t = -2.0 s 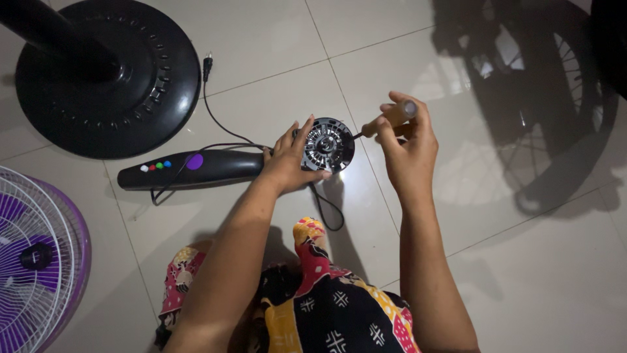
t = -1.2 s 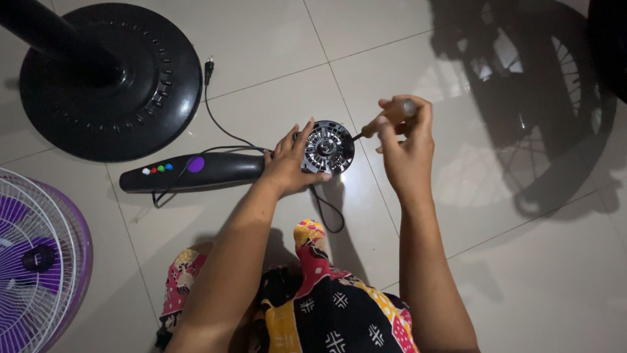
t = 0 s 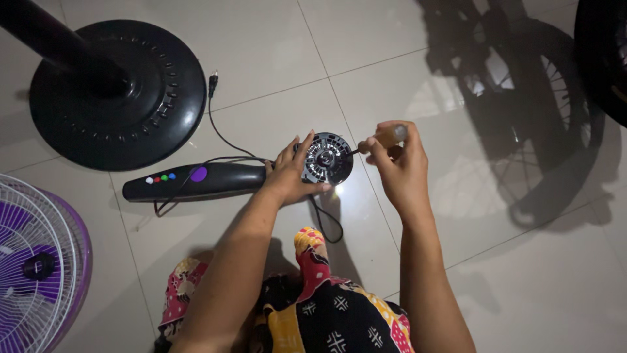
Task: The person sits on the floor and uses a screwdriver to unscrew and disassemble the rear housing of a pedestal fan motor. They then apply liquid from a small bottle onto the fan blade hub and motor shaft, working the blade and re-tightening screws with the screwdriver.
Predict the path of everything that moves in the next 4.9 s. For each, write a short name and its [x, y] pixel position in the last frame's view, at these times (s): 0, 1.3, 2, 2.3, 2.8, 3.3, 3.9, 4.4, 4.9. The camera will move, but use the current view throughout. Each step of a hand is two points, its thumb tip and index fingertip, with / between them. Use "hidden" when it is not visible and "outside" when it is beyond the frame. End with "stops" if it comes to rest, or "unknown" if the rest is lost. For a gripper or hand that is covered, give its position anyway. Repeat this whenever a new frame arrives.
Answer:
left hand: [328, 192]/[310, 131] [329, 193]/[312, 132] [329, 194]/[311, 133] [328, 193]/[311, 132] [328, 193]/[311, 132] [328, 192]/[311, 132] [334, 162]/[337, 155] [330, 159]/[326, 153] [328, 159]/[326, 151]
right hand: [372, 139]/[383, 127] [379, 133]/[392, 112] [381, 135]/[398, 119] [372, 133]/[390, 115] [370, 133]/[385, 123] [367, 135]/[382, 117] [369, 143]/[378, 127] [364, 144]/[374, 128] [360, 144]/[372, 130]

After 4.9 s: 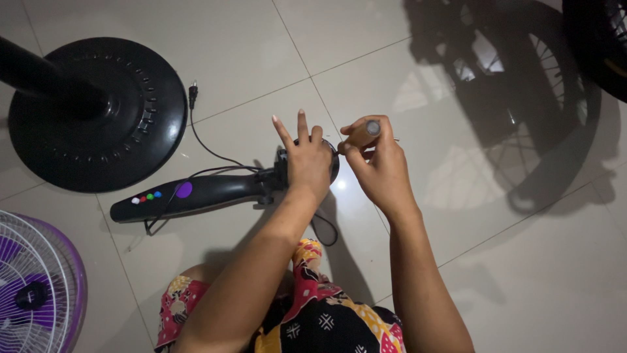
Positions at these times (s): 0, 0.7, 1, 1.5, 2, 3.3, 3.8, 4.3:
amber-handled screwdriver: [358, 138] [356, 138] [355, 134] [359, 129] [414, 132] [390, 190] stops
small screw: hidden hidden hidden hidden hidden [373, 157] [391, 149] [387, 149]
left hand: [319, 160]/[317, 152] [335, 144]/[331, 143] [336, 148]/[332, 150] [329, 159]/[329, 151] [339, 157]/[343, 152] [368, 160]/[368, 156] [322, 137]/[321, 121] [335, 189]/[291, 139]
right hand: [347, 144]/[358, 128] [347, 145]/[357, 126] [347, 142]/[355, 124] [348, 139]/[360, 120] [429, 120]/[440, 111] [379, 155]/[375, 161] [390, 136]/[388, 149] [402, 135]/[394, 148]

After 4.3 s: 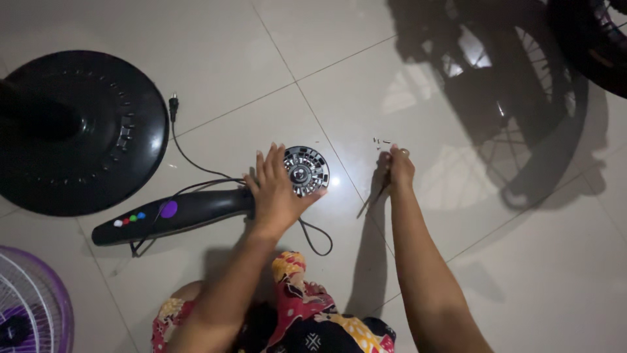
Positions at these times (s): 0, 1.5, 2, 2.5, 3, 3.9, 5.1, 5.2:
amber-handled screwdriver: [380, 191] [341, 151] [337, 152] [333, 156] [334, 159] [316, 150] [312, 155] [310, 153]
left hand: [327, 193]/[279, 145] [312, 212]/[296, 156] [313, 211]/[296, 157] [312, 213]/[296, 158] [310, 214]/[295, 159] [308, 168]/[310, 154] [313, 171]/[315, 158] [314, 167]/[312, 155]
right hand: [392, 134]/[385, 148] [337, 142]/[346, 135] [324, 149]/[336, 140] [319, 154]/[331, 142] [316, 162]/[331, 147] [298, 165]/[310, 142] [306, 173]/[290, 135] [305, 172]/[296, 130]

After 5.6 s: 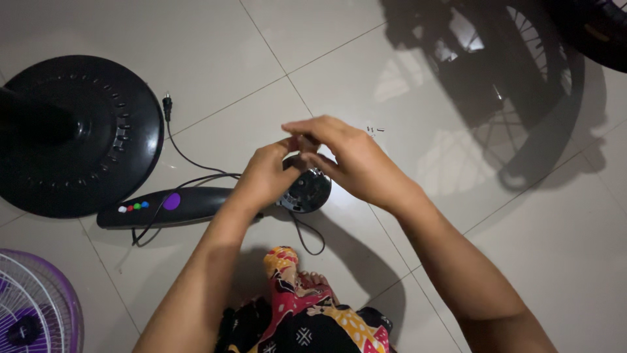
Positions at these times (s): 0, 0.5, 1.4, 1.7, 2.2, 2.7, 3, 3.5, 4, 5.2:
amber-handled screwdriver: [307, 146] [312, 147] [315, 142] [317, 140] [309, 138] [317, 141] [317, 137] [321, 137] [314, 135] [315, 141]
left hand: [310, 161]/[307, 146] [310, 170]/[312, 155] [306, 162]/[309, 145] [315, 164]/[317, 142] [313, 158]/[307, 133] [320, 158]/[319, 143] [315, 156]/[309, 140] [317, 159]/[308, 142] [310, 159]/[302, 141] [313, 161]/[312, 143]
right hand: [304, 160]/[287, 127] [304, 162]/[291, 131] [307, 158]/[296, 112] [308, 154]/[298, 119] [310, 152]/[300, 116] [310, 149]/[294, 112] [300, 150]/[305, 114] [305, 150]/[307, 117] stops

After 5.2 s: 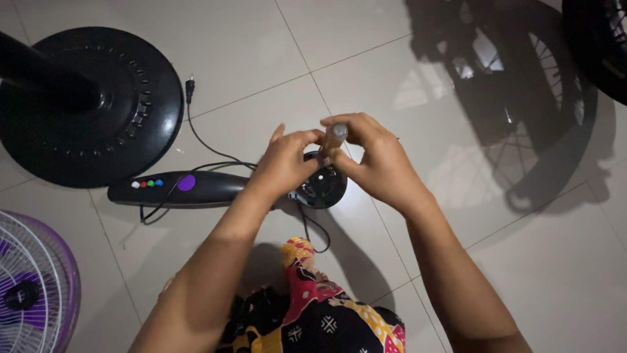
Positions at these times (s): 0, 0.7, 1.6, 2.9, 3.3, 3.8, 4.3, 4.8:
right hand: [331, 151]/[327, 118] [324, 153]/[329, 122] [318, 151]/[324, 117] [320, 152]/[326, 110] [322, 152]/[323, 100] [318, 147]/[319, 106] [320, 148]/[327, 114] [324, 146]/[327, 117]

